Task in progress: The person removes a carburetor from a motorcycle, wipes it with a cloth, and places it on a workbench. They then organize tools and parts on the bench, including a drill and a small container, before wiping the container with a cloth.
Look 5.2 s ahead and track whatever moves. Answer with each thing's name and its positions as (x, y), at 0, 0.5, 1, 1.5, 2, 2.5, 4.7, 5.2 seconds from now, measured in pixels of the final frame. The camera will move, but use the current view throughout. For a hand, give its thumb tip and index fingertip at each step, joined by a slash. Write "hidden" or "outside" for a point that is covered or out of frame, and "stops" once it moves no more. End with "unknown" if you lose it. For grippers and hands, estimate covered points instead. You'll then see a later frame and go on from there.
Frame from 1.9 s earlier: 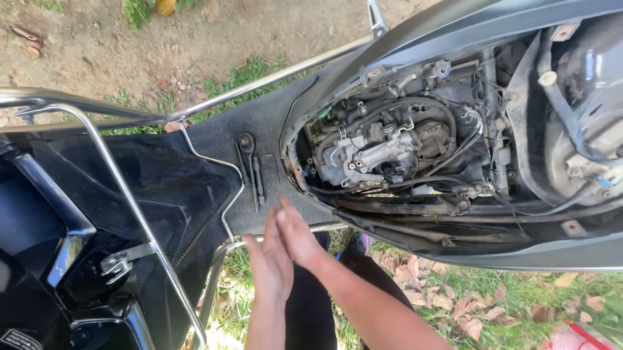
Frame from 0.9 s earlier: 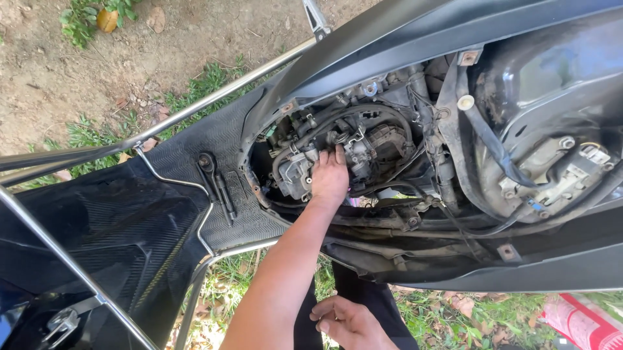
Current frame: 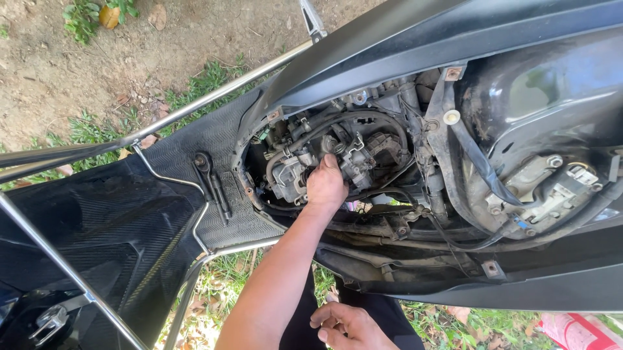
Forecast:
silver metal carburetor with intake pipe: (352, 161) (353, 163) (358, 163) (350, 158) (347, 158) (351, 210) hidden hidden
left hand: (341, 182)/(331, 162) (346, 190)/(339, 181) (349, 174)/(348, 176) (344, 169)/(342, 165) (336, 182)/(331, 155) outside outside unknown
right hand: (320, 328)/(314, 324) (324, 313)/(313, 295) (369, 145)/(383, 140) (348, 161)/(364, 150) (340, 217)/(338, 193) (342, 225)/(322, 235) outside outside

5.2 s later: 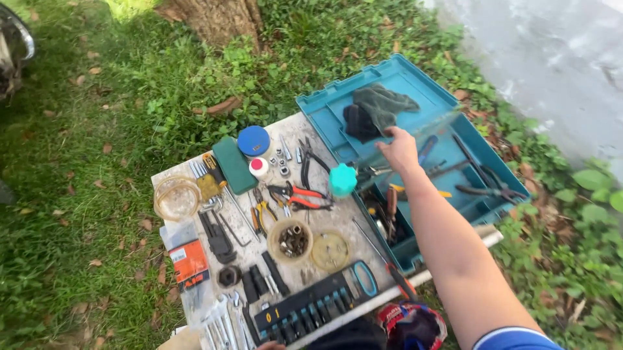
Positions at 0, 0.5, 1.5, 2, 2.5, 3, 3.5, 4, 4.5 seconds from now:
black cloth: (360, 122) (382, 103) (277, 63) (309, 37) (237, 141) (149, 261) (169, 215) (267, 76) (107, 195)
dark green rag: (386, 103) (408, 101) (449, 80) (424, 117) (424, 117) (424, 117) (403, 124) (423, 112) (423, 112)
right hand: (378, 144)/(385, 131) (408, 85)/(407, 87) (457, 35)/(457, 40) (357, 126)/(346, 66) (344, 137)/(341, 126) (348, 152)/(372, 147) (417, 127)/(415, 111) (358, 59)/(337, 4) (236, 148)/(234, 142)

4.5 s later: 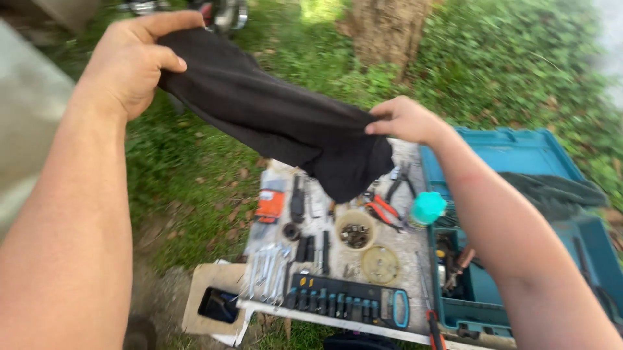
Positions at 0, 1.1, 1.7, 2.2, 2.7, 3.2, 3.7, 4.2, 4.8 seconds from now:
black cloth: (282, 117) outside outside outside outside outside outside outside outside
left hand: (180, 70)/(202, 19) outside outside outside outside outside outside outside outside
right hand: (368, 131)/(367, 127) outside unknown

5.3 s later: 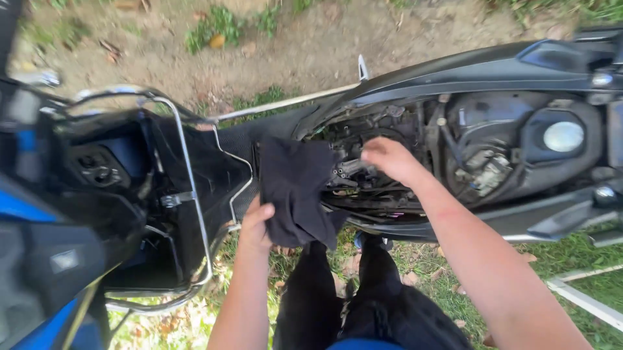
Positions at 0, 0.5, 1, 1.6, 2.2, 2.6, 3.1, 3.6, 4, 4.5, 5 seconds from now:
silver metal carburetor with intake pipe: (352, 166) (373, 162) (364, 160) (372, 167) stops
black cloth: (297, 190) (272, 213) (278, 203) (290, 177) (299, 172) stops
small black ring gasket: hidden hidden hidden (343, 168) (343, 168) (334, 164) (321, 160) (308, 155) (257, 178) (271, 174) (271, 174)
left hand: (281, 209)/(283, 184) (259, 220)/(265, 211) (274, 211)/(274, 196) (289, 186)/(285, 180) (291, 176)/(279, 165) (347, 167)/(348, 164) (350, 165)/(351, 162) (317, 158)/(309, 141) (263, 178)/(253, 172) (266, 175)/(266, 179) (288, 179)/(283, 181)
right hand: (361, 155)/(366, 148) (364, 179)/(352, 163) (354, 163)/(354, 163) (368, 179)/(362, 165) (371, 181)/(366, 167) stops

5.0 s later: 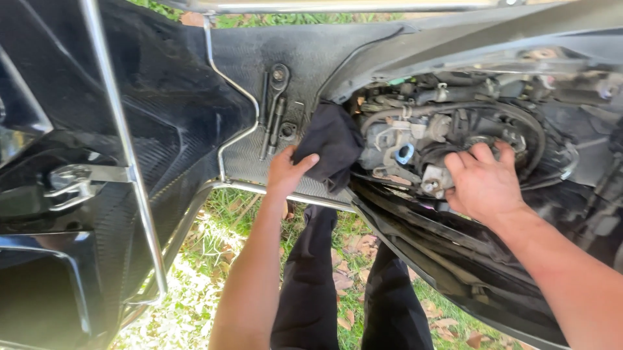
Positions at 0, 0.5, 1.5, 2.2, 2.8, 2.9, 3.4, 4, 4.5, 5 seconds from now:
black cloth: (329, 144) (352, 140) (347, 158) (369, 133) (380, 132) (380, 130) (380, 124) stops
left hand: (317, 156)/(307, 153) (400, 183)/(383, 178) (348, 177)/(336, 163) (412, 194)/(407, 166) (412, 181)/(405, 165) (416, 187)/(406, 162) (422, 183)/(419, 140) (408, 173)/(417, 150) (413, 167)/(411, 152) (421, 171)/(421, 135)
right hand: (454, 194)/(459, 170) (453, 192)/(454, 168) (452, 189)/(454, 165) (456, 190)/(458, 163) (455, 186)/(457, 160) (455, 185)/(456, 161) (453, 187)/(456, 161) (450, 187)/(452, 161) stops

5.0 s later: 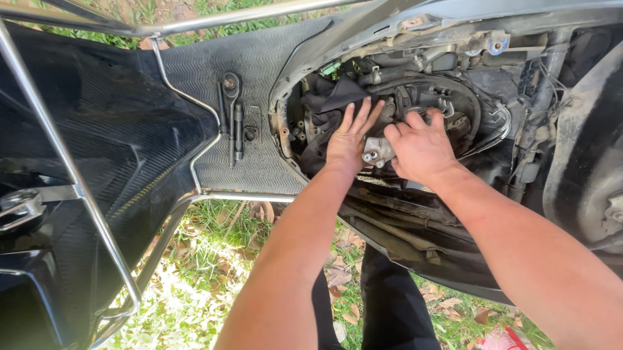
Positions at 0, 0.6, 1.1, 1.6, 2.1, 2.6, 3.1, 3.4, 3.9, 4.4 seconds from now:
silver metal carburetor with intake pipe: (397, 142) (382, 134) (405, 131) (404, 132) (405, 129) (412, 131) (409, 142) (410, 147) (406, 144) (404, 138)
left hand: (372, 153)/(367, 119) (328, 169)/(323, 151) (397, 156)/(392, 115) (425, 157)/(383, 101) (421, 148)/(391, 98) (430, 153)/(393, 102) (413, 175)/(384, 152) (424, 182)/(390, 162) (408, 170)/(386, 153) (393, 157)/(381, 140)
right hand: (398, 161)/(395, 136) (379, 139)/(377, 124) (463, 122)/(464, 105) (405, 119)/(418, 128) (410, 115)/(420, 132) (414, 113)/(418, 123) (424, 101)/(412, 122) (416, 112)/(411, 128) (414, 113)/(414, 126) (421, 112)/(416, 124)

